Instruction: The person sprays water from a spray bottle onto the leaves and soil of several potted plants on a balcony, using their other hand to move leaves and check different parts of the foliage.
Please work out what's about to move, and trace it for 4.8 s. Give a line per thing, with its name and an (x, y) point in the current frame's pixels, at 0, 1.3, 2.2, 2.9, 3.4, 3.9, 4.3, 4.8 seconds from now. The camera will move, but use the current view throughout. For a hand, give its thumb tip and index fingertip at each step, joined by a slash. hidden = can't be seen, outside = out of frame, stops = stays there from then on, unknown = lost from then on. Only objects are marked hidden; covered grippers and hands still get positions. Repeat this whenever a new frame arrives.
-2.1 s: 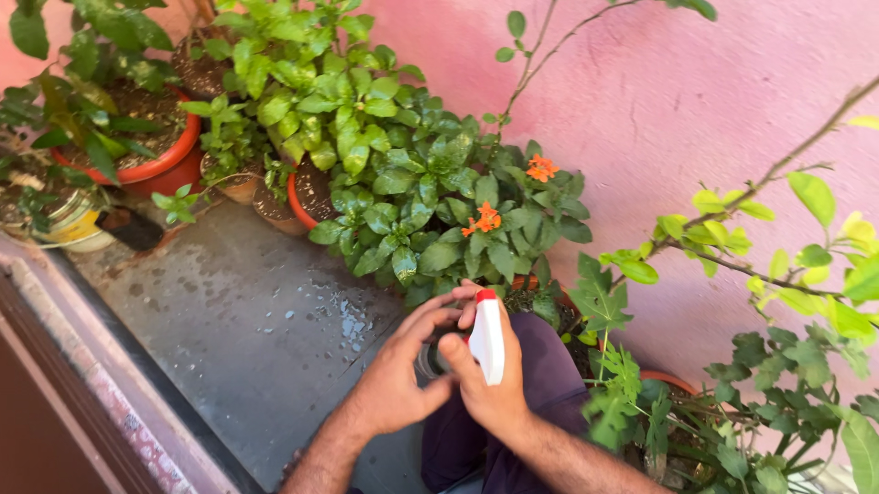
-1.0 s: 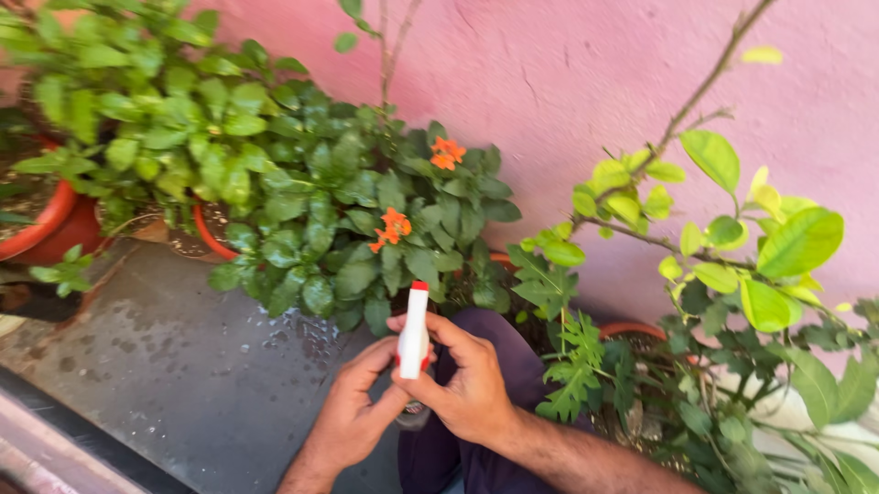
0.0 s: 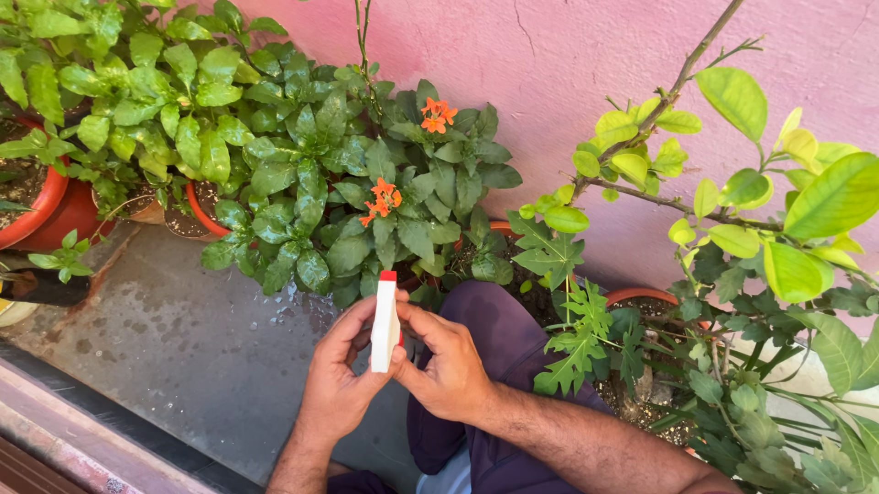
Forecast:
spray bottle with white head and red nozzle: (383, 339) (398, 329) (419, 356) (407, 387) (441, 367) (548, 271) (561, 272) (565, 279)
left hand: (403, 352)/(390, 296) (411, 337)/(390, 266) (394, 435)/(397, 309) (398, 343)/(410, 339) (379, 309)/(390, 297) (423, 231)/(357, 197) (415, 225)/(374, 206) (403, 252)/(381, 228)
right hand: (380, 357)/(388, 302) (398, 348)/(397, 285) (391, 361)/(395, 327) (374, 396)/(391, 358) (416, 378)/(415, 343) (513, 242)/(517, 261) (517, 244)/(522, 252) (519, 255)/(525, 265)

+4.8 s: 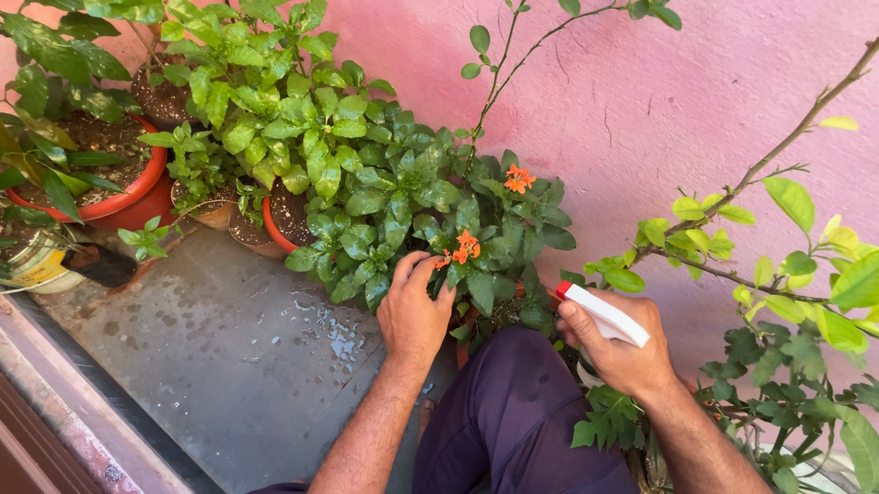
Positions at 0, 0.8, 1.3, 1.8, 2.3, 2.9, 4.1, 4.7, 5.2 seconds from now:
spray bottle with white head and red nozzle: (600, 333) (584, 340) (579, 344) (586, 337) (591, 338) (596, 339) (569, 380) (480, 417) (464, 401)
left hand: (451, 286)/(436, 262) (456, 292)/(414, 242) (449, 303)/(403, 257) (431, 292)/(401, 254) (468, 323)/(481, 284) (451, 310)/(447, 273) (422, 324)/(421, 291) (405, 329)/(397, 287) (421, 433)/(421, 369)
right hand: (564, 306)/(564, 316) (547, 320)/(554, 334) (539, 326)/(554, 332) (549, 317)/(557, 317) (554, 316)/(560, 326) (559, 314)/(563, 321) (527, 361)/(531, 308) (463, 378)/(467, 344) (442, 377)/(463, 335)

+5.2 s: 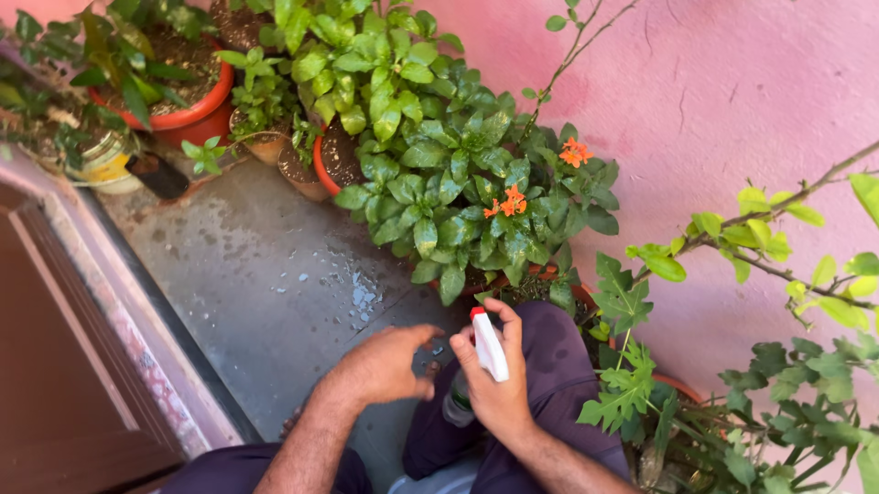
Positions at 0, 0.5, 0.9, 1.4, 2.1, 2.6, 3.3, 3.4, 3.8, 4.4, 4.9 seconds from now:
spray bottle with white head and red nozzle: (477, 368) (382, 358) (373, 344) (389, 349) (395, 345) (390, 339) (405, 342) stops
left hand: (430, 391)/(438, 332) (412, 355)/(407, 333) (405, 318)/(396, 331) (421, 324)/(403, 347) (426, 323)/(410, 342) (416, 319)/(402, 336) (435, 326)/(422, 331) (434, 326)/(423, 337) (431, 324)/(414, 335) (427, 325)/(411, 335) (434, 327)/(418, 344)
right hand: (458, 341)/(484, 305) (394, 398)/(449, 309) (461, 277)/(461, 274) (469, 277)/(467, 278) (473, 268)/(470, 267) (480, 266)/(475, 261) (487, 259)/(480, 250) (485, 260)/(479, 250) (483, 261)/(476, 253) (480, 264)/(474, 257) (471, 257)/(457, 258)

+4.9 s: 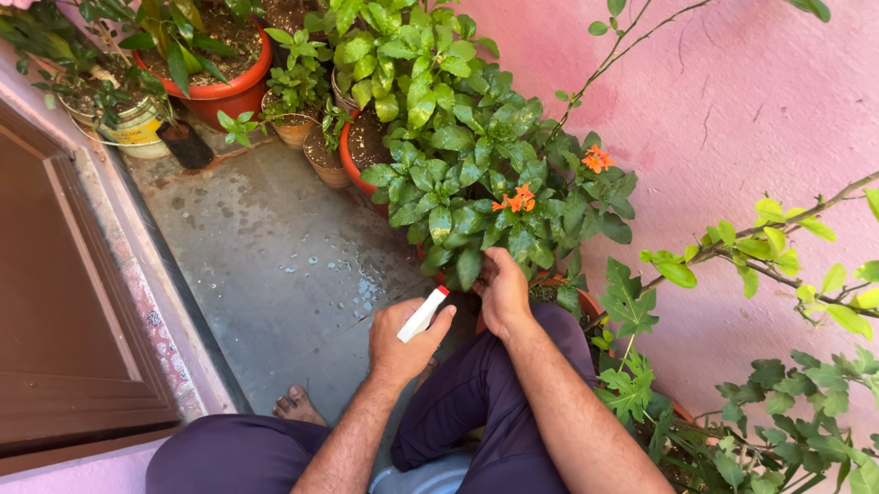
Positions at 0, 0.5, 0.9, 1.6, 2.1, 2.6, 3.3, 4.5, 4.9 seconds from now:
spray bottle with white head and red nozzle: (419, 325) (415, 325) (409, 324) (400, 324) (393, 320) (386, 317) (383, 308) (421, 334) (409, 328)
left hand: (452, 309)/(433, 324) (450, 312)/(427, 325) (440, 306)/(427, 314) (431, 300)/(419, 312) (422, 293)/(409, 311) (414, 286)/(401, 301) (411, 279)/(403, 291) (458, 314)/(445, 320) (452, 311)/(445, 310)
right hand: (491, 248)/(478, 248) (483, 250)/(454, 249) (486, 251)/(449, 254) (448, 277)/(440, 259) (480, 282)/(475, 277) (429, 320)/(434, 297) (412, 330)/(404, 307) (395, 371)/(398, 351) (389, 364)/(408, 310)

